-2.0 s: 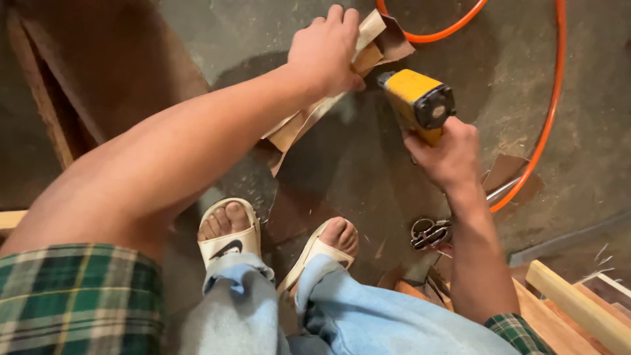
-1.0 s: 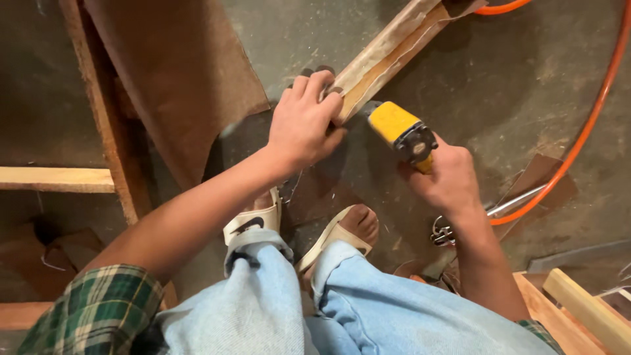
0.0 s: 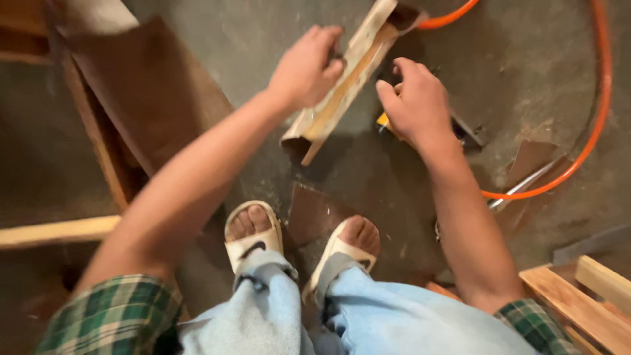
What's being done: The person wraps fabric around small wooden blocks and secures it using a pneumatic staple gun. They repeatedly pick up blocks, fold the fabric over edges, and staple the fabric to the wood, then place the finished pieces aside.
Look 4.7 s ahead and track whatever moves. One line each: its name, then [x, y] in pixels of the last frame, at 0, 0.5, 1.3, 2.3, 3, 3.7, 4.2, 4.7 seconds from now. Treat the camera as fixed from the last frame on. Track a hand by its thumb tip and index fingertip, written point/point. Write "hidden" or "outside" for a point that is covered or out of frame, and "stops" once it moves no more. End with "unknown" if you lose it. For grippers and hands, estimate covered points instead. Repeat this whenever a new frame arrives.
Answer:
yellow pneumatic staple gun: [394, 123] [394, 123] [394, 123] [394, 123] [394, 106] [376, 110] [369, 106] [409, 106]
orange air hose: [601, 113] [601, 113] [601, 113] [601, 113] [546, 11] [503, 0] outside [505, 93]
long fabric-wrapped wooden block: [345, 84] [303, 91] [285, 152] [298, 156] [299, 152] [294, 153] [293, 154] [300, 149]
left hand: [340, 60]/[340, 42] [293, 79]/[294, 40] [283, 116]/[289, 106] [312, 161]/[318, 105] [317, 156]/[315, 111] [314, 161]/[311, 115] [313, 162]/[307, 122] [291, 177]/[276, 153]
right hand: [374, 78]/[392, 55] [319, 96]/[339, 54] [311, 118]/[312, 104] [385, 147]/[395, 131] [423, 111]/[386, 90] [404, 116]/[372, 96] [394, 110]/[366, 93] [382, 150]/[370, 124]

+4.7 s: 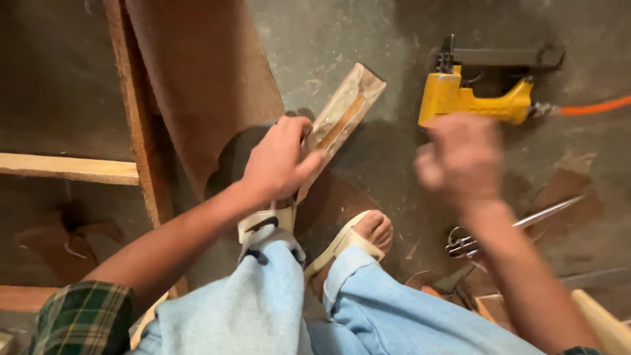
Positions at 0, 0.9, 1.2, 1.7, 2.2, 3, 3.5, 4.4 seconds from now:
yellow pneumatic staple gun: [478, 91] [478, 91] [478, 91] [478, 91] [478, 91] [478, 91] [478, 91] [466, 99]
long fabric-wrapped wooden block: [333, 128] [365, 151] [358, 127] [336, 136] [348, 140] [331, 247] [331, 234] [343, 39]
left hand: [319, 156]/[307, 127] [343, 164]/[352, 149] [331, 141]/[323, 118] [318, 141]/[331, 112] [344, 136]/[321, 136] [321, 261]/[349, 249] [332, 255]/[339, 229] [356, 82]/[368, 68]
right hand: [423, 148]/[421, 118] [356, 174]/[375, 137] [365, 142]/[363, 115] [356, 148]/[374, 129] [361, 144]/[371, 144] [353, 233]/[358, 200] [340, 218]/[347, 196] [479, 119]/[491, 99]

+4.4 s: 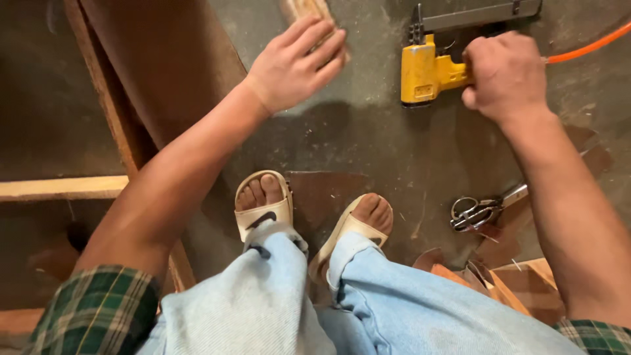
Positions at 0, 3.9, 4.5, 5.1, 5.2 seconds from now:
yellow pneumatic staple gun: [449, 64] hidden outside outside outside
orange air hose: [592, 46] hidden [443, 54] hidden hidden
short wooden block: hidden [428, 292] [449, 141] [363, 169] [361, 168]
brown rectangular fabric piece: hidden [415, 282] [412, 155] [359, 150] [357, 149]
right hand: [467, 84]/[475, 61] [417, 313]/[431, 288] [428, 168]/[464, 148] [358, 190]/[378, 158] [361, 191]/[378, 159]

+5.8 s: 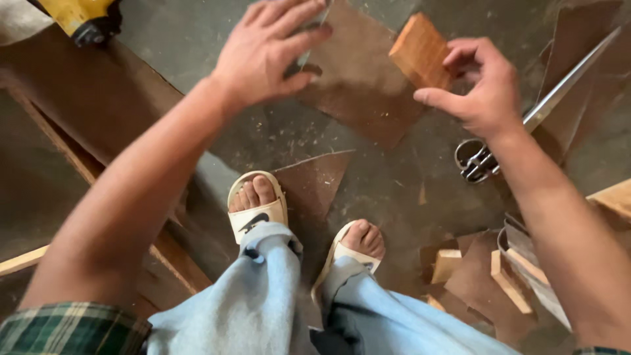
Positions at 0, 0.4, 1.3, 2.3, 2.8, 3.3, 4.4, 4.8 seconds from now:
yellow pneumatic staple gun: [79, 15] [79, 15] [79, 15] [79, 15] [79, 15] outside [422, 73] [491, 78]
short wooden block: [422, 54] [364, 69] [357, 69] [364, 78] [364, 75] [364, 75] [379, 67] [395, 62]
brown rectangular fabric piece: [363, 79] [363, 67] [366, 62] [364, 71] [354, 73] [366, 60] [386, 37] [403, 41]
left hand: [309, 75]/[322, 36] [306, 87]/[323, 25] [330, 100]/[348, 50] [347, 89]/[349, 75] [349, 98]/[360, 66] [335, 106]/[349, 71] [359, 110]/[377, 76] [374, 113]/[380, 64]
right hand: [418, 98]/[446, 66] [364, 104]/[388, 78] [428, 0]/outside [368, 50]/[371, 35] outside outside [417, 101]/[424, 102] [468, 105]/[517, 67]

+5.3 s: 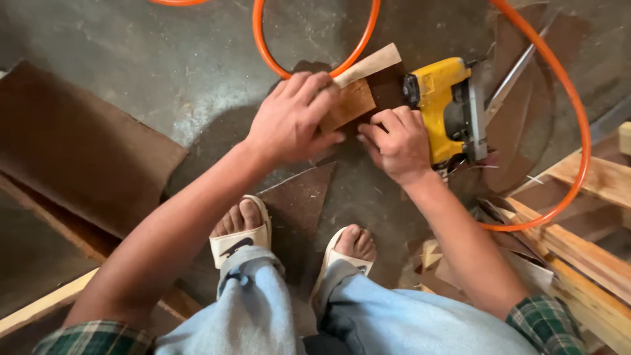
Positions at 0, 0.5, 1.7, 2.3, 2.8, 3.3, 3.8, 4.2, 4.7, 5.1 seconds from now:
yellow pneumatic staple gun: [444, 110] [444, 110] [412, 116] [365, 135] [421, 94] stops
orange air hose: [577, 104] [573, 83] [538, 78] [536, 78] [486, 161] stops
short wooden block: [347, 104] [340, 103] [331, 77] [329, 81] [330, 85] [272, 158] [264, 178] [267, 174] [269, 179] [266, 182]
brown rectangular fabric piece: [353, 91] [337, 96] [342, 84] [340, 86] [334, 92] [281, 139] [270, 164] [271, 157] [276, 167] [274, 173]
left hand: [336, 137]/[335, 91] [324, 24]/[320, 16] [322, 99]/[318, 90] [316, 95]/[315, 93] [321, 81]/[320, 61] [253, 146]/[256, 128] [250, 161]/[255, 152] [248, 161]/[247, 149] [256, 160]/[264, 150] [264, 161]/[274, 135]
right hand: [361, 139]/[361, 130] [358, 124]/[358, 112] [403, 142]/[414, 124] [362, 161]/[370, 148] [351, 126]/[368, 92] [291, 148]/[305, 130] [291, 163]/[288, 152] [287, 162]/[287, 146] [295, 160]/[290, 151] [290, 163]/[285, 159]

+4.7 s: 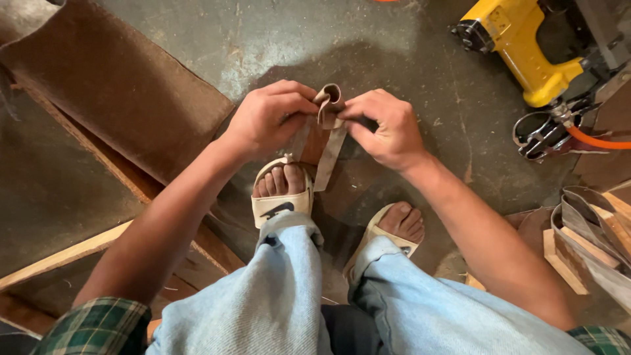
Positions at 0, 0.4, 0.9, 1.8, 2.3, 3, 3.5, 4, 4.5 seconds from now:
yellow pneumatic staple gun: [527, 49] [527, 49] [527, 49] [449, 45] [433, 54] [426, 52] [421, 68] [476, 61] [476, 61]
orange air hose: [601, 143] [601, 143] [601, 143] outside outside outside outside outside outside
short wooden block: [317, 141] [315, 145] [321, 153] [371, 53] [375, 49] [371, 53] [365, 59] [362, 65] [327, 104]
brown rectangular fabric piece: [326, 128] [324, 135] [323, 158] [373, 41] [373, 38] [370, 43] [364, 52] [368, 55] [328, 115]
left hand: [306, 119]/[315, 109] [314, 121]/[328, 92] [317, 163]/[341, 115] [369, 90]/[385, 43] [377, 94]/[390, 54] [369, 104]/[386, 60] [362, 129]/[369, 92] [343, 82]/[335, 53] [288, 126]/[303, 104]
right hand: [349, 122]/[345, 111] [342, 125]/[337, 121] [332, 161]/[332, 160] [437, 82]/[443, 70] [419, 84]/[419, 86] [417, 78]/[418, 79] [408, 104]/[411, 95] [398, 114]/[427, 65] [356, 125]/[364, 103]

